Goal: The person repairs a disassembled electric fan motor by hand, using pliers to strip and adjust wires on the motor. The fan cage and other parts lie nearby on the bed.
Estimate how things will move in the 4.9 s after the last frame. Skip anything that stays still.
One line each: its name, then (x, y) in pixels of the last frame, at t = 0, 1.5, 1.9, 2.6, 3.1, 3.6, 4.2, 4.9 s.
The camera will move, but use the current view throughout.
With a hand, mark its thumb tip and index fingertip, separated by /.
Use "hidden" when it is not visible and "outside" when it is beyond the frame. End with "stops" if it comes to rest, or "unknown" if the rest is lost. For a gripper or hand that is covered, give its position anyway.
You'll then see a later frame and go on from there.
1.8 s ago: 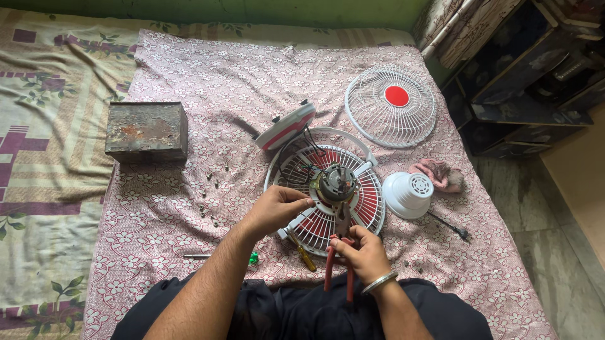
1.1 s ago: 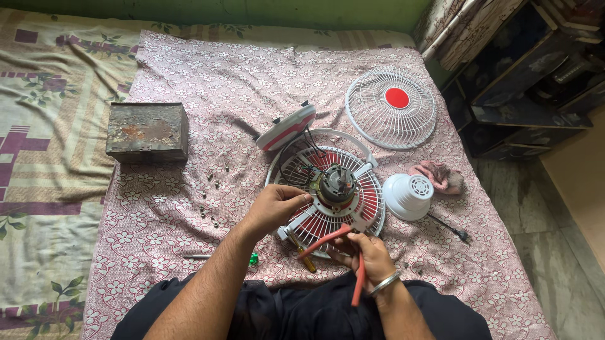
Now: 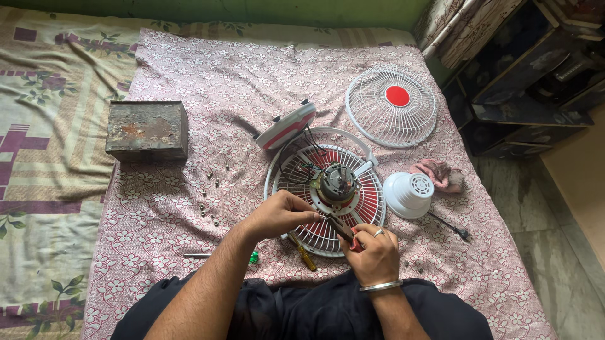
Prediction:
left hand: (318, 219)/(317, 219) (308, 207)/(308, 206) (309, 211)/(310, 210) (309, 212)/(308, 211) (305, 214)/(306, 217) (311, 211)/(309, 209) (284, 186)/(285, 188) (311, 208)/(310, 211)
right hand: (339, 238)/(354, 243) (339, 244)/(341, 238) (341, 243)/(346, 238) (340, 244)/(345, 237) (339, 247)/(344, 243) (338, 246)/(343, 243) (351, 244)/(358, 242) (338, 247)/(341, 240)

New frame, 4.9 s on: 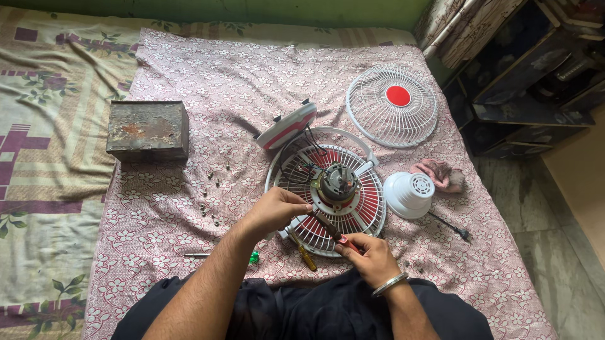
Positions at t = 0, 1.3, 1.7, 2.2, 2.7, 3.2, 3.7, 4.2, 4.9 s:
left hand: (311, 208)/(310, 211) (298, 188)/(297, 188) (300, 196)/(302, 197) (315, 208)/(316, 205) (315, 209)/(318, 206) (314, 204)/(312, 201) (309, 198)/(311, 196) (315, 207)/(318, 204) (314, 207)/(317, 204)
right hand: (338, 248)/(341, 241) (338, 242)/(345, 245) (344, 242)/(349, 245) (341, 249)/(331, 247) (343, 249)/(333, 253) (341, 244)/(331, 250) (346, 247)/(334, 249) (348, 247)/(331, 252) (346, 247)/(332, 253)

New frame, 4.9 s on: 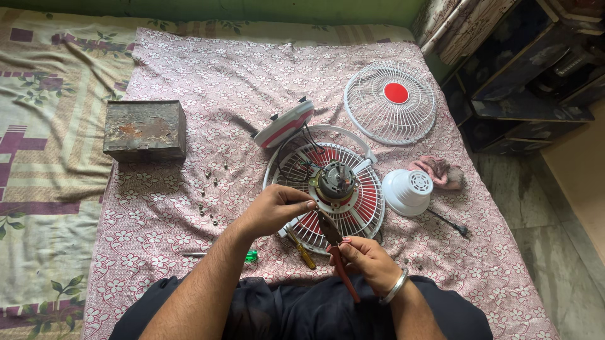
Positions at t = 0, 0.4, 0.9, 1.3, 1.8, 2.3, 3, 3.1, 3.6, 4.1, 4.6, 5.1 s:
red-handled pliers: (336, 244) (340, 236) (349, 230) (337, 241) (336, 243) (336, 243) (336, 240) (336, 240) (339, 241) (333, 243) stops
left hand: (313, 206)/(316, 202) (310, 199)/(307, 199) (293, 183)/(297, 186) (311, 202)/(316, 198) (312, 207)/(318, 204) (312, 205)/(317, 203) (312, 198)/(311, 199) (311, 197)/(310, 200) (307, 196)/(309, 202) (313, 199)/(312, 205) (314, 202)/(312, 207) (314, 203)/(312, 210)
right hand: (344, 246)/(331, 252) (337, 243)/(343, 253) (347, 239)/(354, 246) (350, 246)/(331, 251) (349, 246)/(330, 253) (348, 246)/(332, 254) (344, 242)/(330, 249) (345, 242)/(331, 249) (348, 247)/(335, 251) (344, 248)/(328, 254) stops

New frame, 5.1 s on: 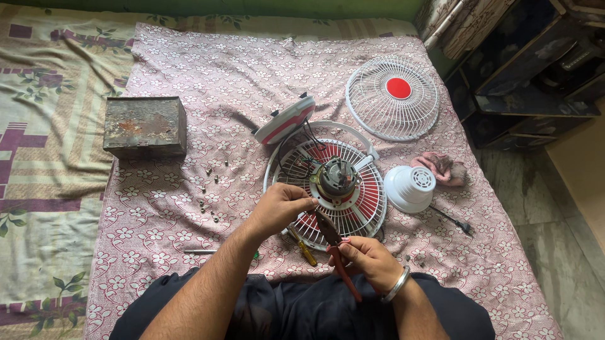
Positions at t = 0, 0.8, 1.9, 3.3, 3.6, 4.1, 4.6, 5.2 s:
thin white wire: hidden (306, 207) hidden (301, 205) (301, 206) (301, 206) (293, 198) (300, 205)
left hand: (315, 202)/(312, 209) (310, 195)/(307, 207) (311, 196)/(313, 199) (312, 216)/(313, 215) (309, 218)/(312, 215) (309, 218)/(311, 215) (306, 207)/(305, 205) (309, 218)/(313, 214)

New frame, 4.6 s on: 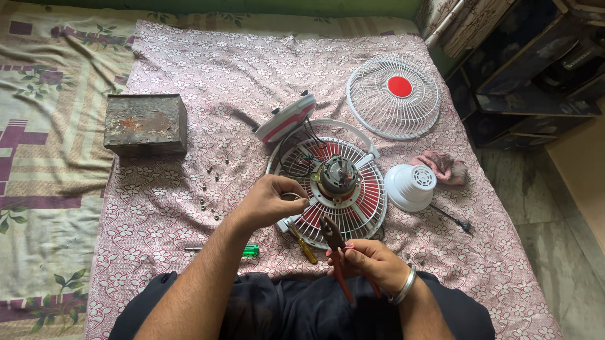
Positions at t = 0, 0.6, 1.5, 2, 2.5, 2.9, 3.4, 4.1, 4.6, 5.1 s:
left hand: (307, 204)/(306, 202) (310, 215)/(313, 211) (310, 218)/(313, 213) (312, 208)/(311, 210) (310, 200)/(309, 204) (306, 199)/(306, 199) (311, 215)/(314, 211) stops

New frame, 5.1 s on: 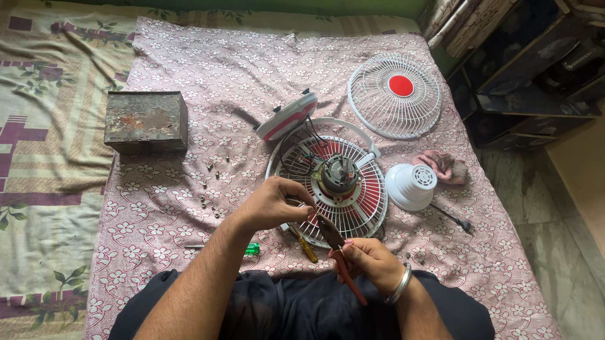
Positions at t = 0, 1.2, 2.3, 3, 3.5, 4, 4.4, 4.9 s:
red-handled pliers: (337, 246) (333, 245) (338, 244) (337, 247) (337, 248) (334, 250) (332, 255) (332, 259)
thin white wire: (299, 198) (303, 193) (303, 195) (301, 191) (303, 199) (303, 202) (300, 209) (300, 212)
left hand: (310, 213)/(313, 207) (317, 198)/(317, 193) (315, 201)/(313, 190) (310, 201)/(314, 185) (312, 210)/(318, 196) (310, 216)/(316, 202) (308, 226)/(315, 211) (305, 230)/(314, 215)
right hand: (348, 246)/(336, 260) (344, 262)/(328, 251) (342, 252)/(334, 256) (349, 254)/(331, 257) (349, 256)/(332, 261) (349, 256)/(330, 262) (345, 264)/(330, 267) (343, 266)/(333, 274)

